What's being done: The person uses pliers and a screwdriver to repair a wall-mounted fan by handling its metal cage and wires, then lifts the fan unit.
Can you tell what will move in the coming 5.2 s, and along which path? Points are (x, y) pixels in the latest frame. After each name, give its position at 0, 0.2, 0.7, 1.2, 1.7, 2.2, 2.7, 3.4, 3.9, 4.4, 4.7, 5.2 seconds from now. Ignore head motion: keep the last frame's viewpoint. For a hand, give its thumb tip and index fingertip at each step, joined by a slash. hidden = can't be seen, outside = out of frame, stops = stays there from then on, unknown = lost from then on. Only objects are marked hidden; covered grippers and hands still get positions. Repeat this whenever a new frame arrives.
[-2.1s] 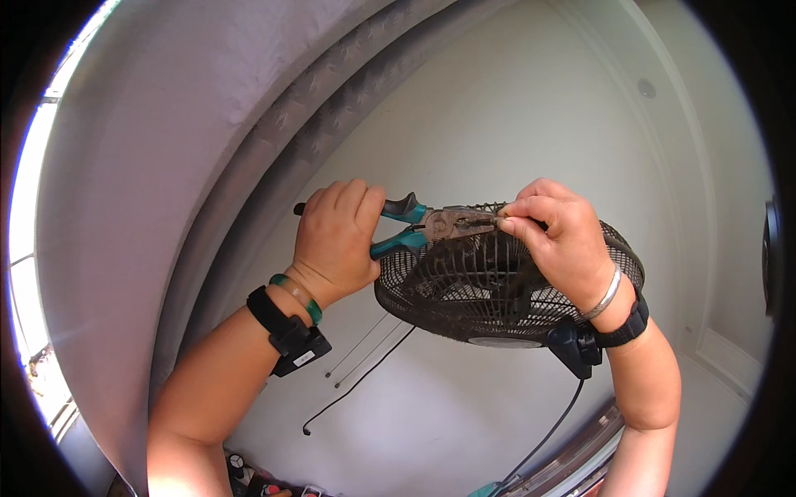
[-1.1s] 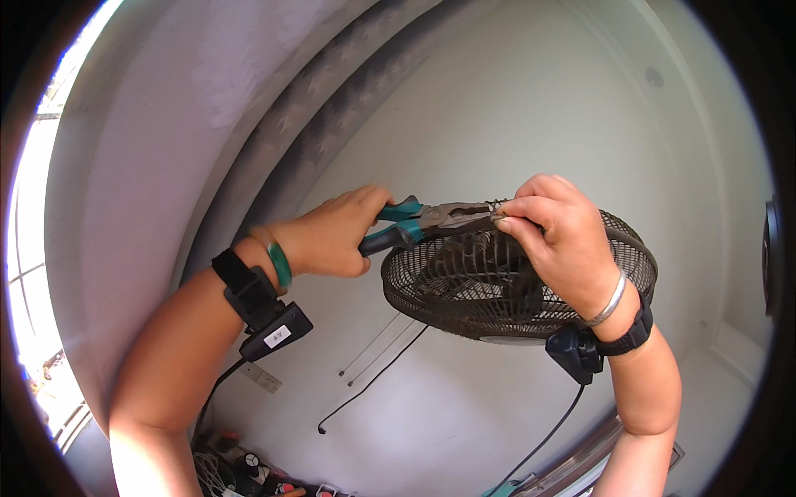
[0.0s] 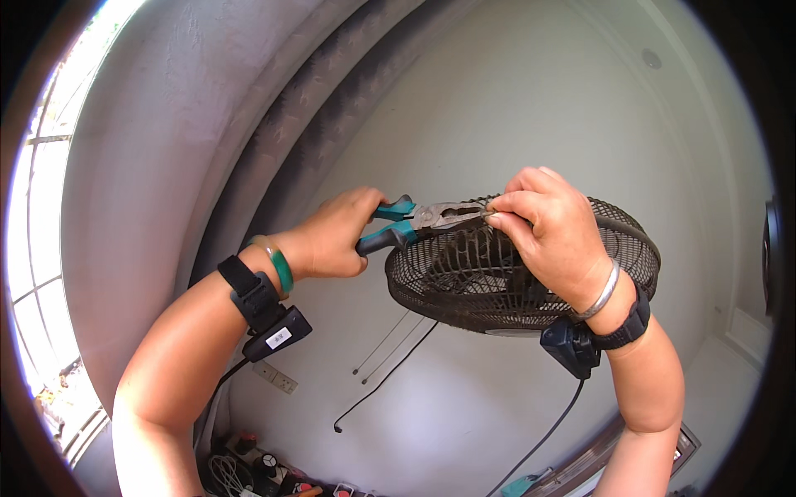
teal-handled pliers: (400, 220) (399, 218) (394, 214) (383, 212) (400, 221) (399, 219) (400, 221) (401, 218) (399, 220) (397, 218) (390, 214) (386, 225)
left hand: (355, 250)/(383, 208) (354, 244)/(378, 208) (359, 236)/(369, 197) (344, 228)/(356, 186) (356, 257)/(384, 213) (353, 256)/(384, 207) (354, 258)/(392, 208) (352, 243)/(387, 202) (356, 243)/(380, 207) (362, 233)/(372, 199) (354, 227)/(366, 192) (356, 261)/(358, 219)
right hand: (499, 215)/(503, 213) (497, 212)/(502, 212) (493, 196)/(493, 190) (483, 197)/(485, 190) (496, 213)/(500, 211) (499, 216)/(504, 212) (501, 215)/(505, 213) (503, 220)/(507, 217) (497, 215)/(502, 214) (496, 208)/(497, 201) (492, 203)/(494, 200) (493, 200)/(498, 195)

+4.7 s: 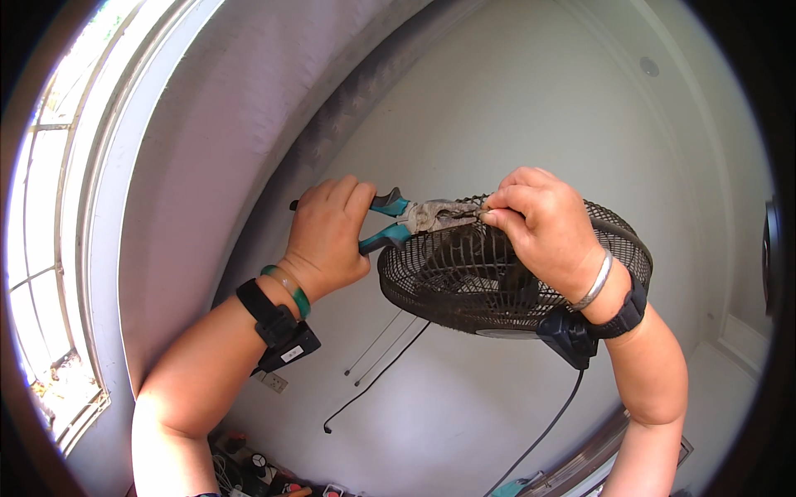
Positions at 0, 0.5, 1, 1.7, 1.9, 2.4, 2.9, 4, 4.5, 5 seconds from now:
teal-handled pliers: (392, 220) (386, 230) (330, 373) (283, 387) (271, 387) (268, 405) (269, 403) (261, 384) (190, 408) (178, 428)
left hand: (355, 233)/(369, 199) (357, 267)/(358, 225) (318, 419)/(313, 380) (286, 428)/(277, 395) (277, 431)/(259, 389) (281, 446)/(259, 407) (275, 429)/(269, 408) (262, 406)/(261, 396) (193, 433)/(190, 423) (178, 451)/(178, 440)
right hand: (495, 211)/(498, 208) (496, 208)/(501, 203) (515, 219)/(510, 203) (533, 304)/(540, 295) (497, 380)/(510, 374) (455, 428)/(454, 423) (428, 461)/(428, 465) outside outside outside

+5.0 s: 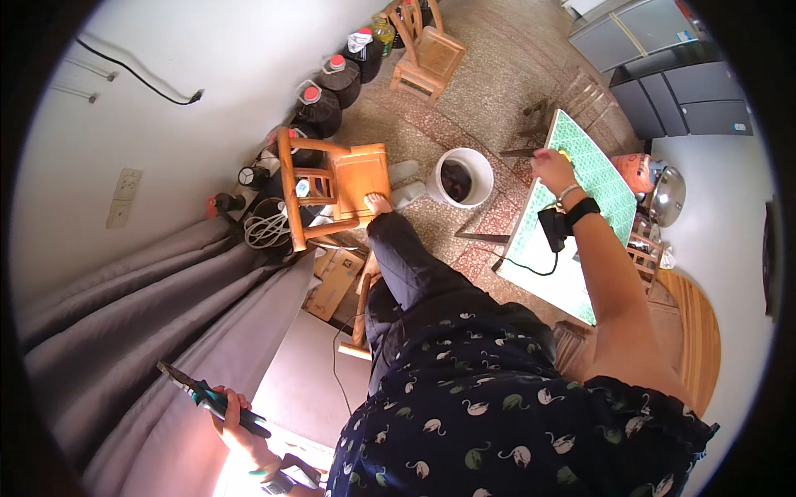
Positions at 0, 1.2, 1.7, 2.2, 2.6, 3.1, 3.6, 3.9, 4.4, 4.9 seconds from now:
teal-handled pliers: (208, 396) (243, 194) (231, 198) (240, 188) (251, 196) (248, 240) (156, 334) (66, 426) hidden hidden
black and yellow screwdriver: (566, 158) (566, 158) (566, 158) (568, 176) (541, 189) (415, 150) (263, 133) hidden hidden hidden
left hand: (232, 394)/(221, 388) (262, 205)/(245, 201) (247, 209)/(240, 203) (264, 196)/(251, 195) (272, 208)/(260, 208) (271, 235)/(249, 242) (182, 335)/(165, 334) (80, 427)/(64, 426) unknown
right hand: (533, 165)/(536, 163) (550, 191)/(562, 191) (571, 165)/(586, 167) (581, 195)/(583, 193) (545, 216)/(543, 219) (430, 182)/(428, 171) (296, 161)/(301, 136) unknown

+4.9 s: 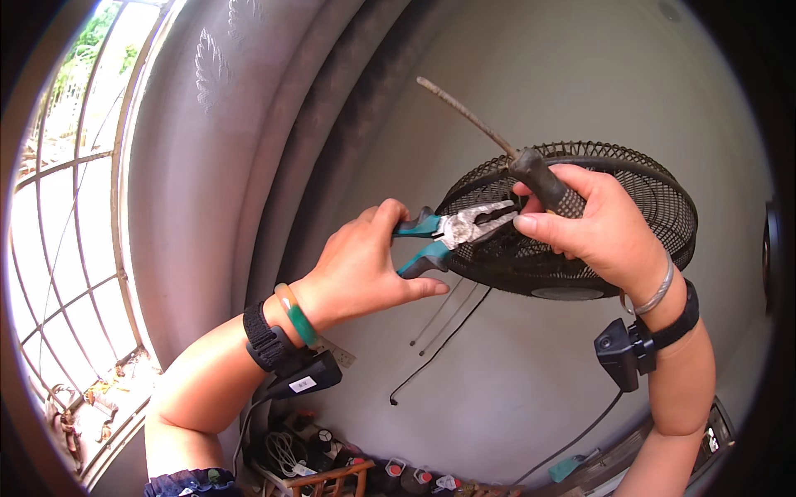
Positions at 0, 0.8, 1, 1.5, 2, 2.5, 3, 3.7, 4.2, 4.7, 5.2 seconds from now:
teal-handled pliers: (433, 237) (460, 226) (448, 194) (418, 179) (435, 181) stops
black and yellow screwdriver: (520, 159) (556, 116) (553, 98) (627, 117) (635, 125) (633, 125) (632, 123) (629, 122) (629, 126) (630, 121) (638, 111)
left hand: (440, 290)/(406, 224) (449, 298)/(433, 223) (432, 240)/(421, 204) (388, 221)/(403, 207) (401, 215)/(418, 198) (401, 222)/(423, 202) (401, 217)/(417, 197) (393, 219)/(419, 200) (414, 215)/(409, 188) (408, 212)/(420, 169) (402, 214)/(416, 176)
right hand: (522, 221)/(524, 200) (537, 181)/(539, 180) (531, 157)/(533, 162) (623, 167)/(634, 166) (629, 172)/(640, 171) (630, 171)/(640, 169) (631, 170)/(641, 169) (632, 169)/(641, 168) (632, 172)/(640, 168) (630, 169)/(637, 165) (643, 162)/(653, 150)

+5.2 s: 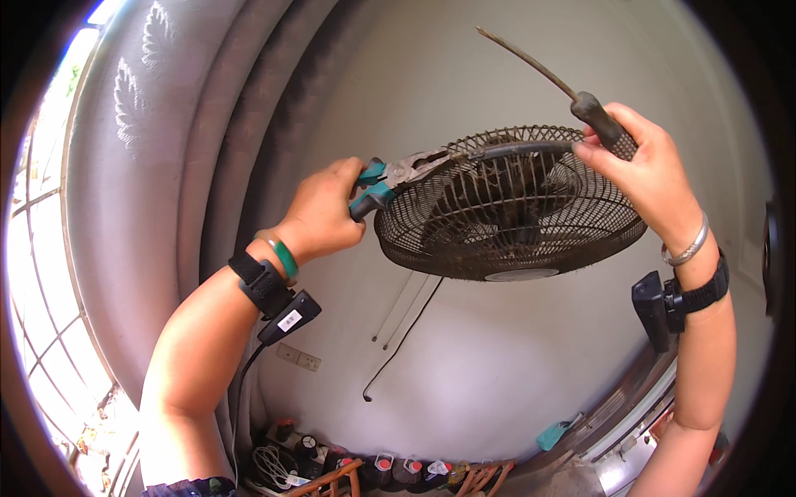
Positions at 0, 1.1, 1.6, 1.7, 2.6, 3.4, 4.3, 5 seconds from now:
teal-handled pliers: (378, 183) (384, 188) (386, 188) (386, 188) (395, 188) (379, 179) stops
black and yellow screwdriver: (581, 102) hidden (569, 154) (570, 154) (571, 153) (583, 130) (573, 136) (574, 140)

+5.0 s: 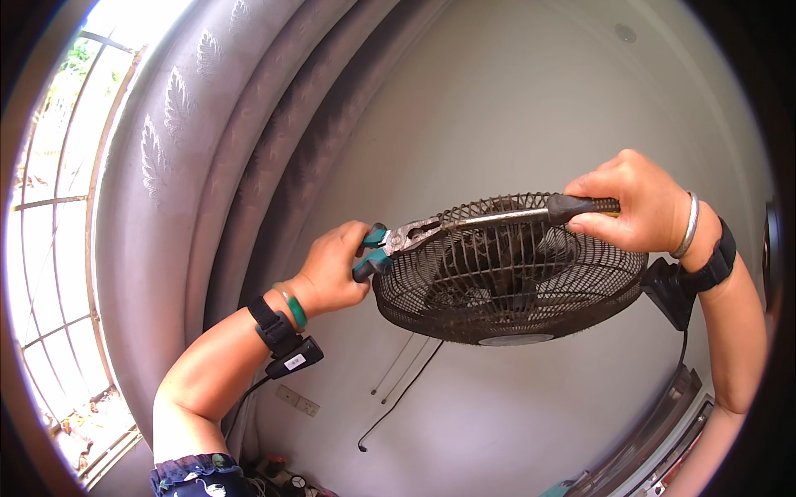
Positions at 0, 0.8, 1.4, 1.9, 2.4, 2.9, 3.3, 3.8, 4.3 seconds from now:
right hand: (582, 227)/(576, 204) (577, 220)/(574, 195) (583, 209)/(577, 182) (577, 212)/(569, 186) (582, 198)/(596, 179) (576, 219)/(588, 216) (578, 218)/(580, 197) (579, 216)/(576, 193) (568, 205)/(565, 182)

